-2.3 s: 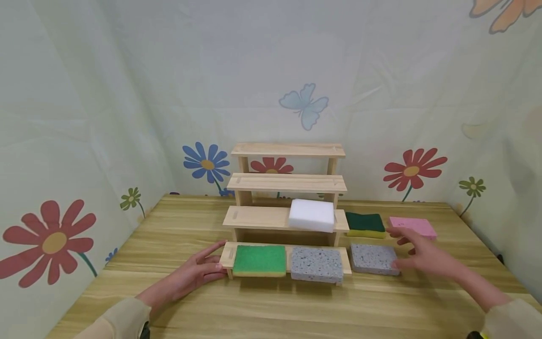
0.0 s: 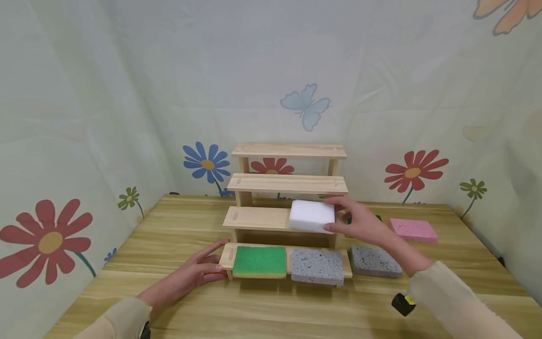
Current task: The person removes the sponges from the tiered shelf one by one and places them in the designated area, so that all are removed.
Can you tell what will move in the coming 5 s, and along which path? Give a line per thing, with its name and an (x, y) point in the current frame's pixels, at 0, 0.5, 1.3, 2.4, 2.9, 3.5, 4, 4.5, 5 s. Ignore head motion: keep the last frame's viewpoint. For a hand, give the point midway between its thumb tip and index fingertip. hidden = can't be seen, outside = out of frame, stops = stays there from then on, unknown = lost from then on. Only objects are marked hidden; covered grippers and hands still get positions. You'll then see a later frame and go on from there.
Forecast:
white sponge: (312, 216) (312, 216) (326, 215) (406, 225) (425, 236) (435, 247) (432, 258) (430, 261) (431, 262)
right hand: (316, 214) (316, 216) (330, 215) (407, 225) (426, 235) (434, 245) (431, 254) (428, 257) (428, 259)

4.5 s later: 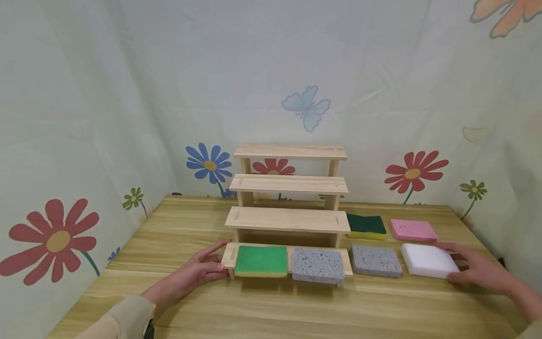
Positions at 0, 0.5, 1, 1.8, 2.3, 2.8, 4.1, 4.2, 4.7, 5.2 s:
right hand: (428, 257) (427, 259) (430, 259) (430, 259) (431, 258) (428, 246) (312, 238) (303, 241) (274, 250) (271, 251)

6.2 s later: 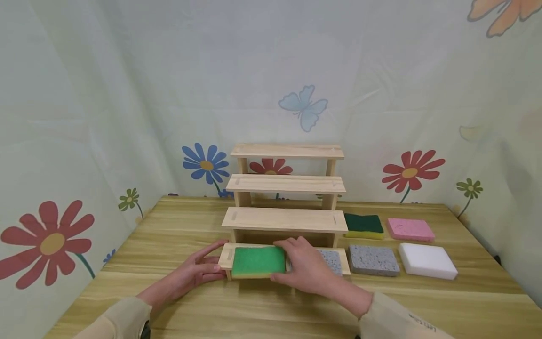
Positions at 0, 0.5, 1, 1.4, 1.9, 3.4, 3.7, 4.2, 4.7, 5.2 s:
bright green and yellow sponge: (258, 262) (258, 259) (289, 259) (325, 260) (366, 266) (390, 309) stops
gray speckled sponge: (330, 260) (330, 260) (330, 260) (330, 260) (330, 260) (330, 260) (330, 260) (330, 260) (330, 260) (316, 266)
right hand: (266, 258) (266, 255) (297, 254) (333, 256) (371, 265) (394, 304) (393, 305) (379, 283) (332, 262) (318, 262)

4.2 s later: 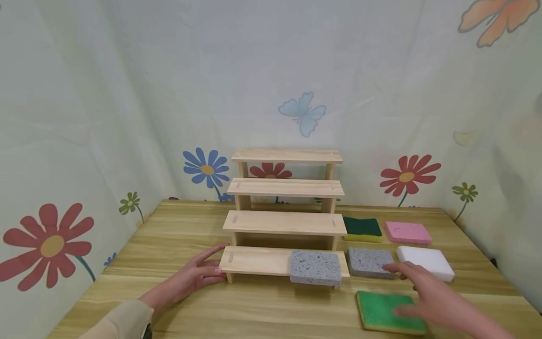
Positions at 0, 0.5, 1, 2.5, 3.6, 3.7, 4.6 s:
gray speckled sponge: (315, 267) (315, 267) (316, 266) (360, 261) (451, 285) (454, 287) (458, 313)
right hand: (377, 285) (331, 264) (317, 264) (360, 260) (449, 282) (451, 284) (454, 307)

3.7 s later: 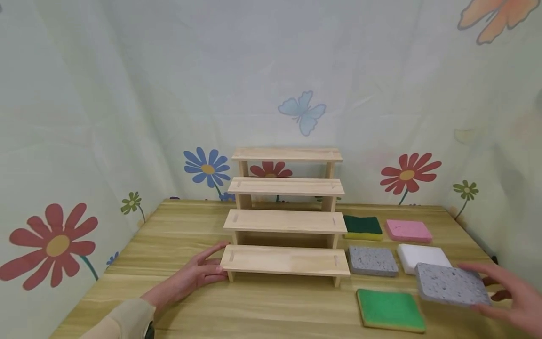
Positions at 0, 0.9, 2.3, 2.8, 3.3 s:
gray speckled sponge: (452, 284) (457, 310) hidden hidden (459, 314)
right hand: (451, 281) (455, 305) unknown

